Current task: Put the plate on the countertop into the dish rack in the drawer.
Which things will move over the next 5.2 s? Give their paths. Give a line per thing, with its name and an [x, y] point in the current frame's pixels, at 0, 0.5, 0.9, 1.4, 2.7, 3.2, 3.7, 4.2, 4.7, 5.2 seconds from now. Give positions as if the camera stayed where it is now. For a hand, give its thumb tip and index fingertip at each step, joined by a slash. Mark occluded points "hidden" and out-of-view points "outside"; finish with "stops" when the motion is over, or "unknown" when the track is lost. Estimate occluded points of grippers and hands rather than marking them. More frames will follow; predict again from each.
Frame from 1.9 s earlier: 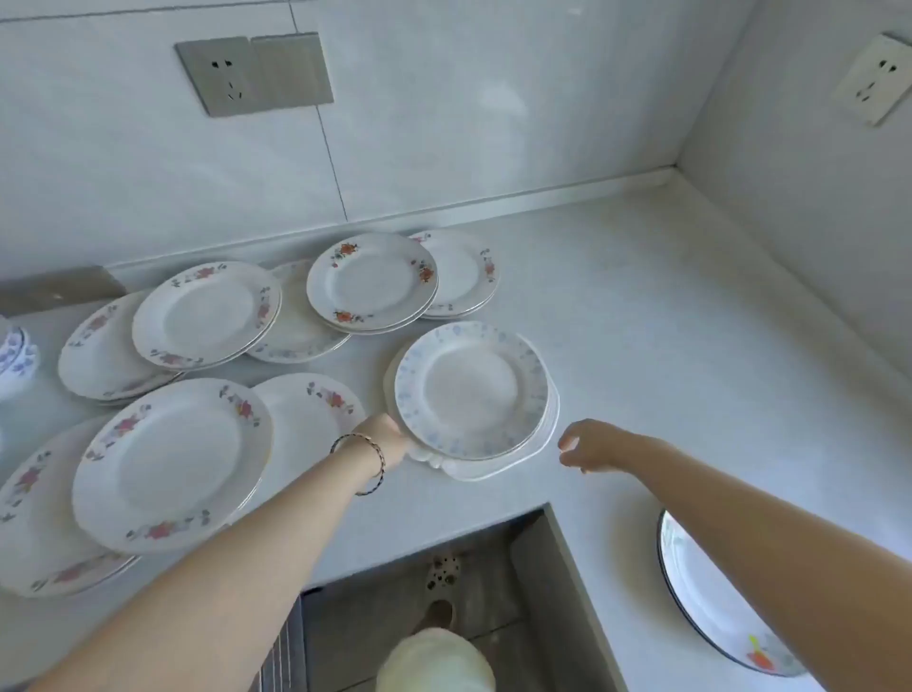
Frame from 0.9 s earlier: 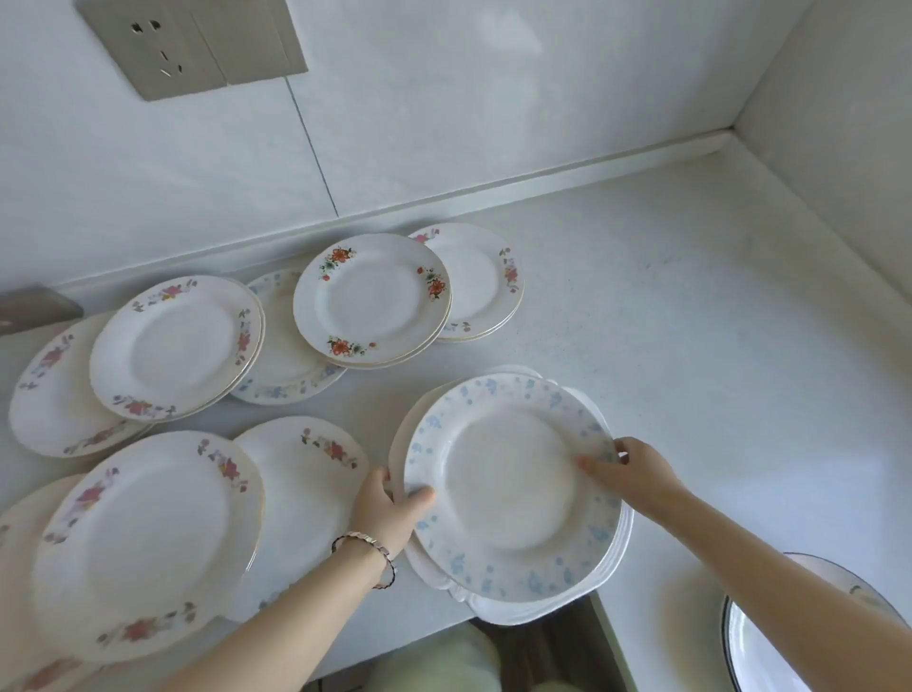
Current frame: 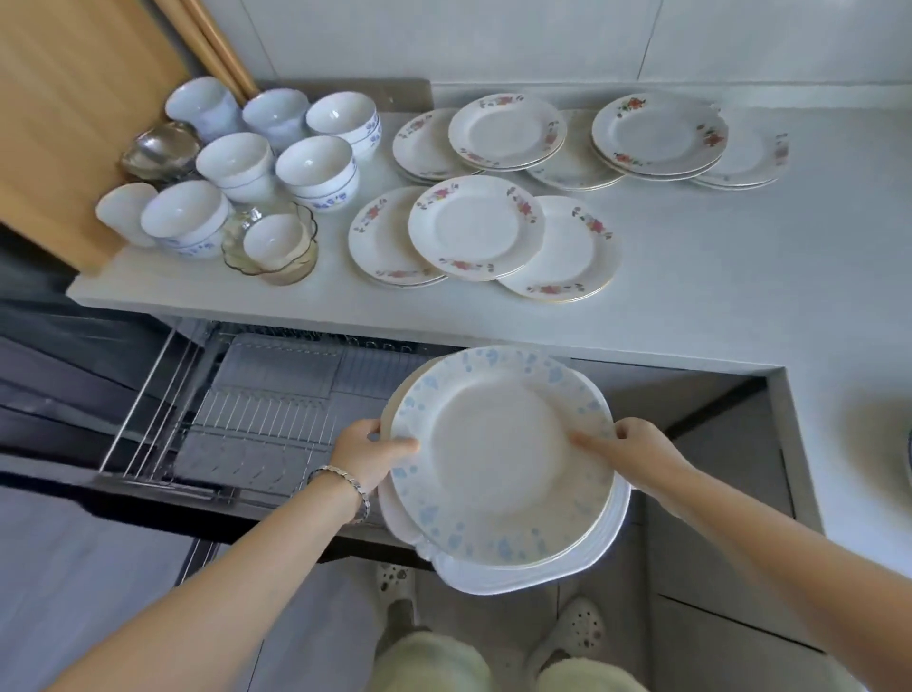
stack of white plates with blue-patterned top plate: [502, 457] [346, 431] [385, 412] [413, 399] [412, 391] [389, 365] stops
white plate with pink flowers: [476, 225] [476, 225] [476, 225] [476, 225] [476, 225] [476, 225] [482, 235] [411, 281] [337, 432] [397, 402]
left hand: [417, 450]/[415, 448] [300, 414]/[301, 403] [349, 397]/[349, 389] [378, 384]/[376, 375] [366, 393]/[363, 389] [420, 255]/[431, 259] [431, 247]/[429, 239] [360, 309]/[354, 288] [290, 441]/[303, 420] [360, 408]/[363, 398]
right hand: [564, 433]/[590, 458] [396, 436]/[413, 444] [425, 429]/[435, 433] [443, 412]/[460, 409] [439, 428]/[457, 429] [489, 265]/[489, 266] [536, 244]/[532, 247] [478, 283]/[476, 267] [402, 455]/[400, 449] [440, 430]/[434, 430]

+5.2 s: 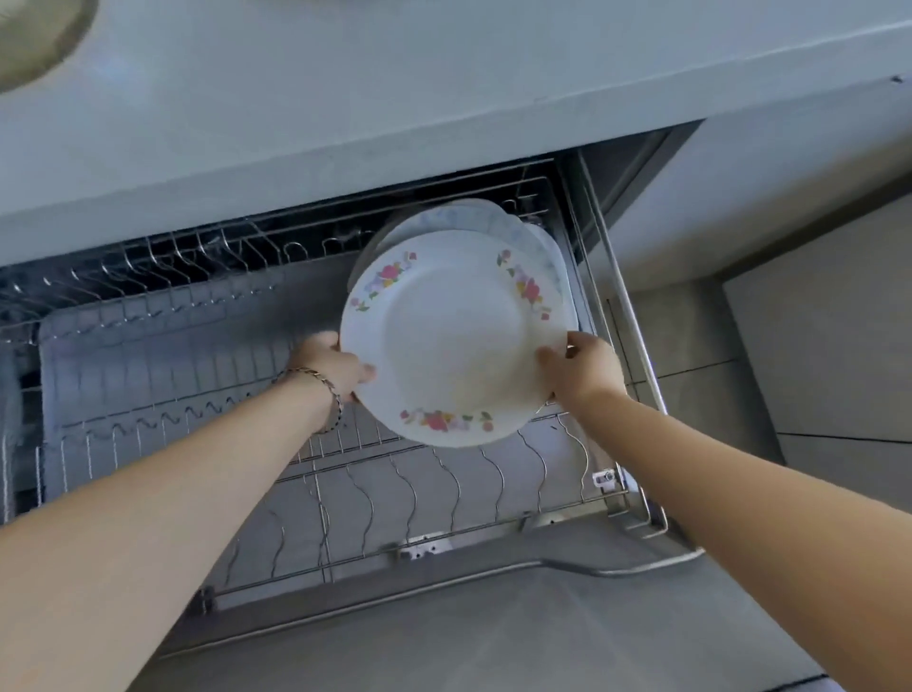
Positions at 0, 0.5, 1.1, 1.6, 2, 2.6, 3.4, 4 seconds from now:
white plate with pink flowers: [453, 337] [458, 308] [456, 283] [456, 283] [456, 283] [456, 283] [456, 283] hidden
stack of white plates with pink flowers: outside outside outside outside outside outside [462, 381] [462, 313]
left hand: [372, 374]/[365, 352] [370, 338]/[362, 328] [380, 317]/[375, 303] outside outside [222, 140]/[229, 72] [350, 414]/[348, 376] [364, 320]/[355, 308]
right hand: [549, 356]/[541, 361] [549, 324]/[552, 320] [549, 356]/[543, 367] outside outside outside [571, 373]/[573, 321] [562, 309]/[558, 305]

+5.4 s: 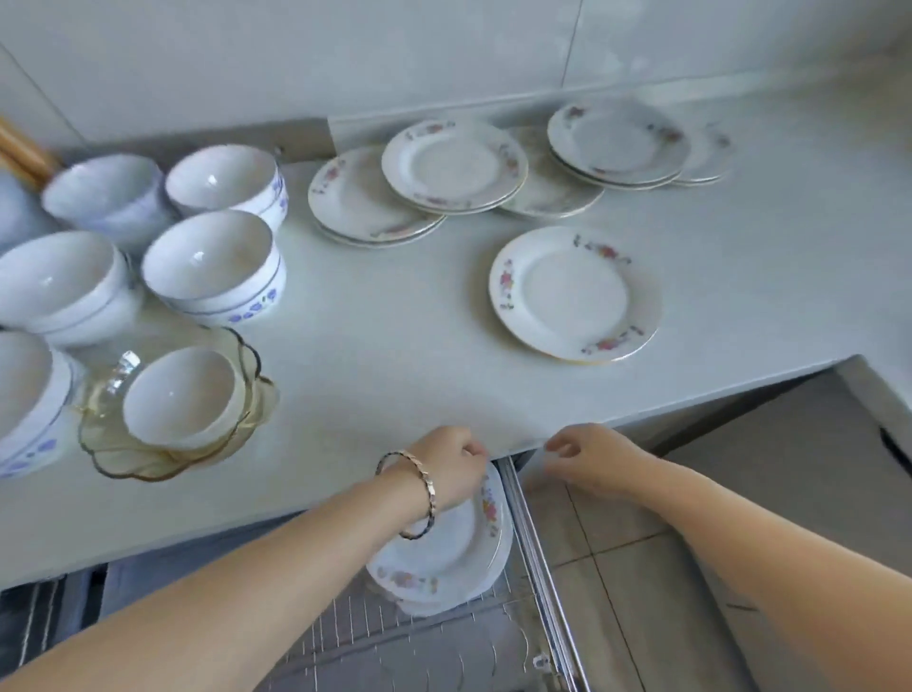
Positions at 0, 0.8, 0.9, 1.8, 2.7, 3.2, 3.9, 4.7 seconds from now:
white plate with pink flowers: [574, 294] [562, 314] [564, 324] [435, 680] [427, 536] [426, 528] [433, 525] [433, 525]
left hand: [475, 458]/[491, 466] [514, 346]/[496, 311] [512, 362]/[491, 323] outside/[333, 661] [348, 568]/[352, 538] [361, 518]/[345, 516] [402, 543]/[407, 560] [708, 199]/[748, 196]
right hand: [542, 460]/[542, 448] [648, 304]/[636, 312] [653, 314]/[644, 322] [527, 689]/[525, 674] [497, 537]/[496, 527] [486, 541]/[495, 516] [534, 549]/[529, 562] outside/[887, 230]

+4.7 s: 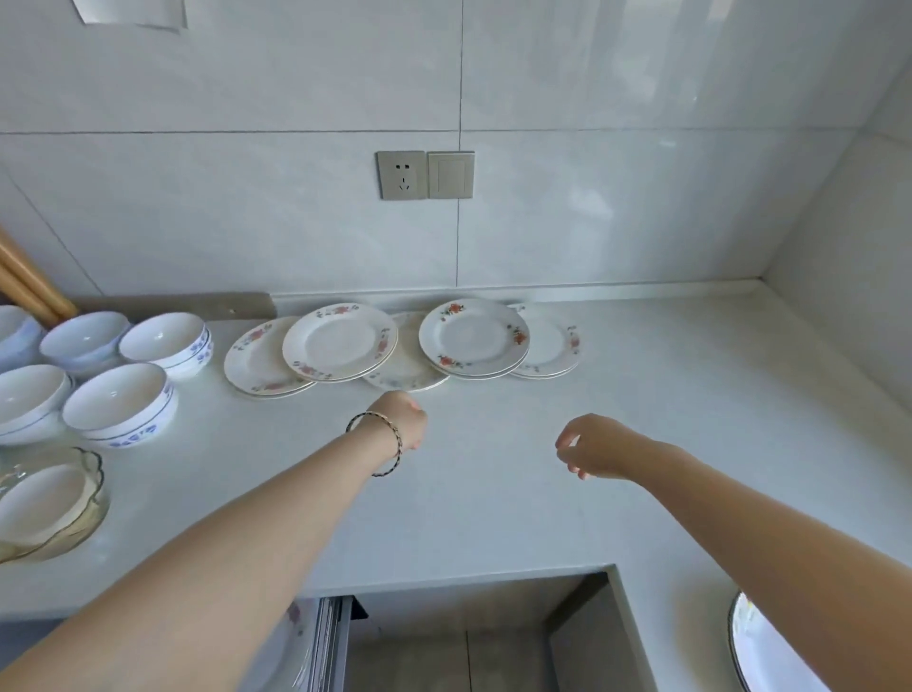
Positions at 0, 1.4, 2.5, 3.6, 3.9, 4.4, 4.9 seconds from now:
stack of white plates with orange flowers: [473, 337] [482, 345] outside outside [223, 666] [228, 652] [228, 648]
left hand: [409, 418]/[423, 424] [427, 353]/[425, 333] outside outside/[149, 662] [156, 662]/[177, 628] [175, 646]/[194, 610] outside/[187, 647]
right hand: [570, 452]/[563, 461] [528, 350]/[528, 347] outside outside [278, 689]/[290, 685] [276, 685]/[302, 663] [273, 689]/[311, 662]

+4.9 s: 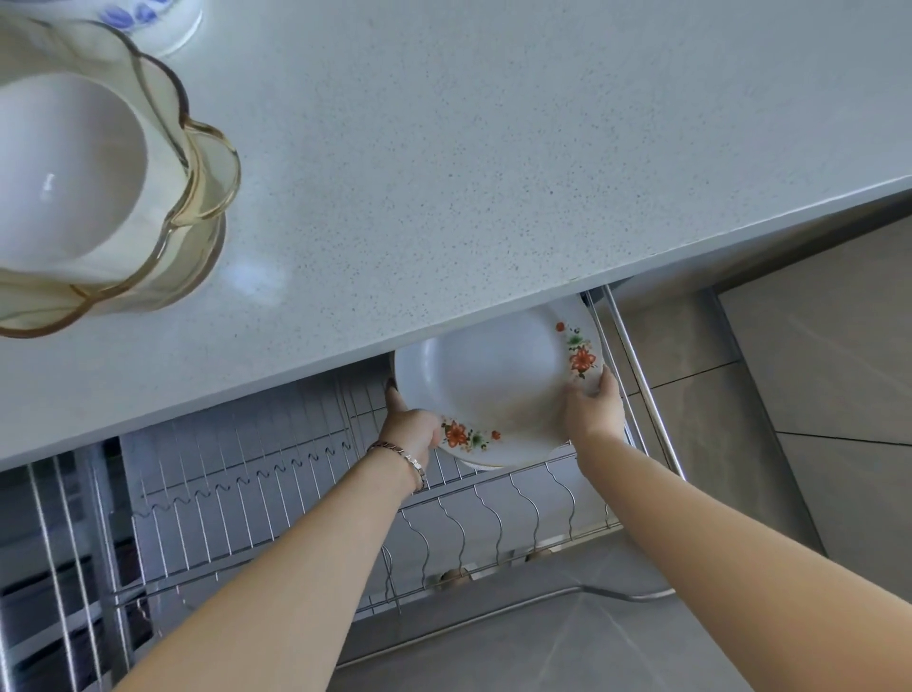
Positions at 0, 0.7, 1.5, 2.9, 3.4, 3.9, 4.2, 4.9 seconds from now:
stack of white plates with orange flowers: [497, 368] [556, 412] stops
stack of white plates with pink flowers: outside outside outside outside outside outside [737, 617] [517, 444]
left hand: [428, 443]/[417, 384] [846, 261]/[883, 267] outside outside outside unknown
right hand: [576, 394]/[594, 359] outside unknown

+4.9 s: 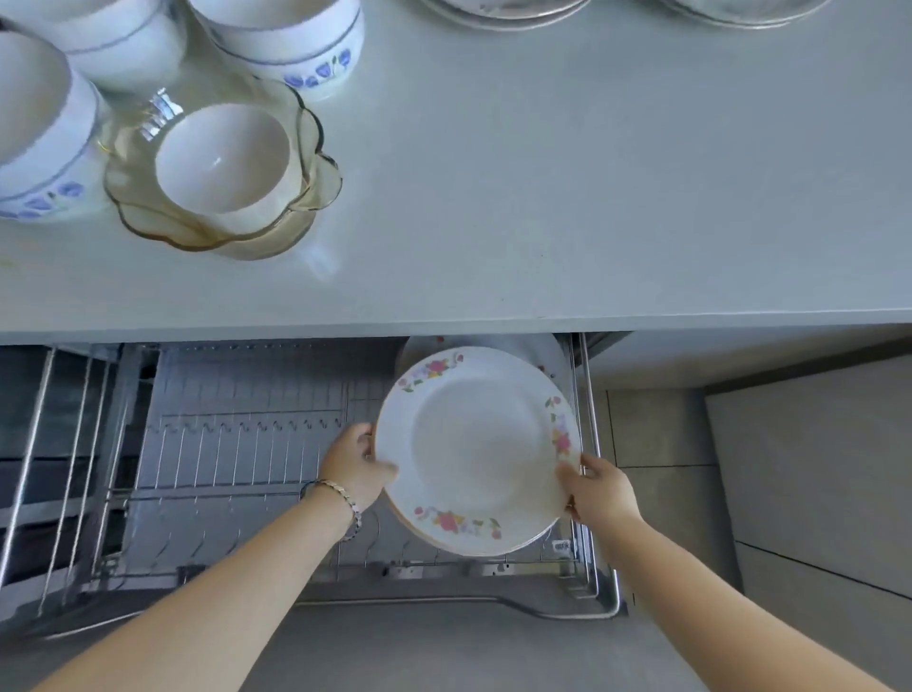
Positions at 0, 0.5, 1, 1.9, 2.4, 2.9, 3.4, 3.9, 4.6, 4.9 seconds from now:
stack of white plates with pink flowers: [477, 449] [482, 395] [482, 391] [482, 386] [494, 407] stops
left hand: [390, 473]/[379, 433] [404, 403]/[393, 365] [400, 395]/[398, 358] [424, 424]/[418, 418] [582, 338]/[604, 346] outside outside outside outside [860, 43]/[773, 45]
right hand: [563, 465]/[554, 471] [556, 429]/[546, 440] [537, 431]/[548, 408] [543, 445]/[534, 458] [751, 362]/[730, 344] outside outside outside outside outside

